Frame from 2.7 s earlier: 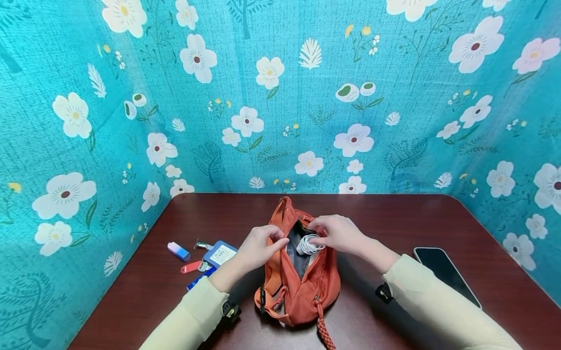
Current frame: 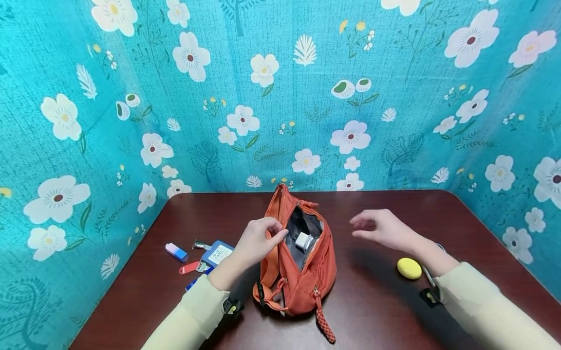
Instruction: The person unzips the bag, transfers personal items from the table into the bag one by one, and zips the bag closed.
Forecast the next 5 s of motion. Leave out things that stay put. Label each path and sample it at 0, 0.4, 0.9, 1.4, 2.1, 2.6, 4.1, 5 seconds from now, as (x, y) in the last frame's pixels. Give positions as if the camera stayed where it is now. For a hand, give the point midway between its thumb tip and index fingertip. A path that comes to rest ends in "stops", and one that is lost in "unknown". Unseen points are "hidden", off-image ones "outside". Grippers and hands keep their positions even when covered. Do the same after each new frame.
yellow oval case: (409, 268) (409, 268) (407, 267) (408, 268) (392, 256) (368, 233) (303, 240) (300, 252)
right hand: (357, 231) (386, 248) (405, 267) (407, 271) (390, 259) (368, 238) (304, 242) (302, 256)

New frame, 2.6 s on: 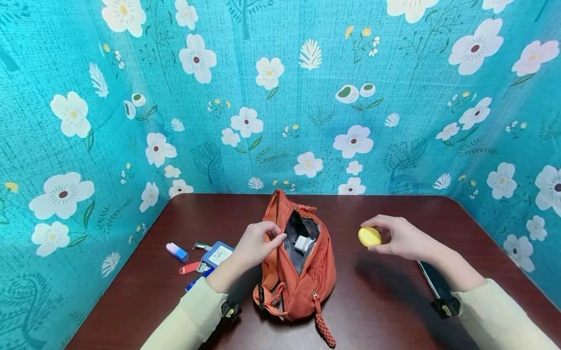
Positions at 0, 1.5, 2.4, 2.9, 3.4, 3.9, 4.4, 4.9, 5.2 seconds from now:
yellow oval case: (370, 237) (305, 242) (302, 255) (299, 258) stops
black smartphone in a light case: (434, 278) (434, 278) (434, 278) (434, 278) (434, 278) (434, 278) (434, 278) (434, 278) (458, 283)
right hand: (370, 241) (306, 244) (303, 259) (304, 253) (321, 245) (364, 242) (407, 255) (439, 266) (452, 271)

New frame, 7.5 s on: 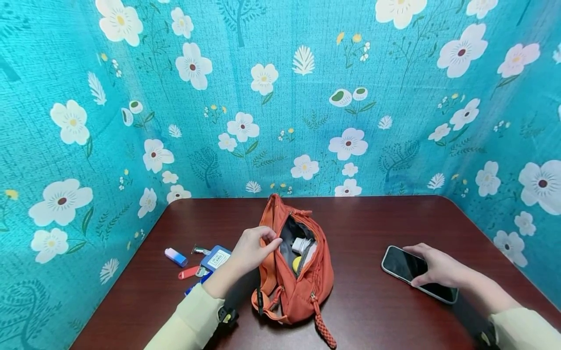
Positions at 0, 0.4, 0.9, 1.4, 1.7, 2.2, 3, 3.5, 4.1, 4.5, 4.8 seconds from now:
black smartphone in a light case: (420, 274) (420, 274) (422, 277) (404, 263) (381, 256) (348, 245) (310, 245) (301, 240) (297, 251) stops
right hand: (412, 268) (411, 264) (411, 260) (396, 241) (379, 233) (350, 223) (314, 223) (304, 219) (296, 233) (297, 236) (299, 237)

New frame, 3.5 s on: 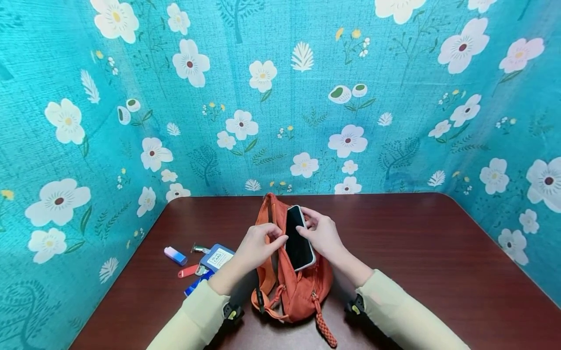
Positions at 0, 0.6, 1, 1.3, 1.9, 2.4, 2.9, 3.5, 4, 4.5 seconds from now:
black smartphone in a light case: (300, 239) (296, 250) stops
left hand: (290, 239) (288, 241) (288, 241) (288, 242) (287, 244) (286, 244) (286, 244) (286, 246) (278, 218) (285, 208)
right hand: (303, 218) (295, 231) (296, 235) (299, 235) (302, 212) (295, 210) (293, 212) (295, 211) stops

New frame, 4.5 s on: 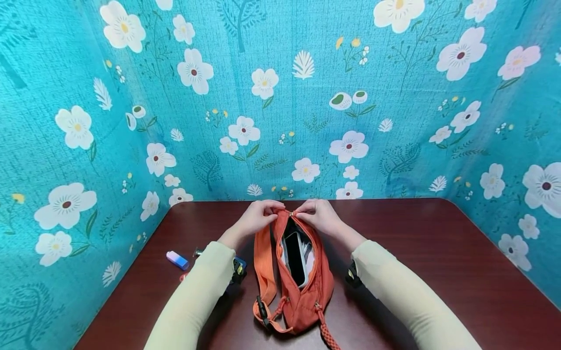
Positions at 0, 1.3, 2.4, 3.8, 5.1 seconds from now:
right hand: (300, 215) (306, 220) (305, 223) (307, 275) (309, 282)

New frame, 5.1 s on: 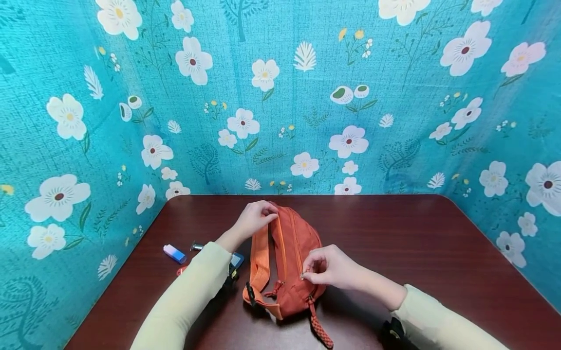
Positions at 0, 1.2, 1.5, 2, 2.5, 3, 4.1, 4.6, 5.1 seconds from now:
left hand: (282, 216) (312, 275) (317, 281) (300, 286) (310, 284) (304, 288) (308, 257) (305, 251) (304, 252)
right hand: (309, 278) (329, 263) (329, 264) (332, 265) (331, 266) (333, 267) (317, 271) (311, 266) (315, 261)

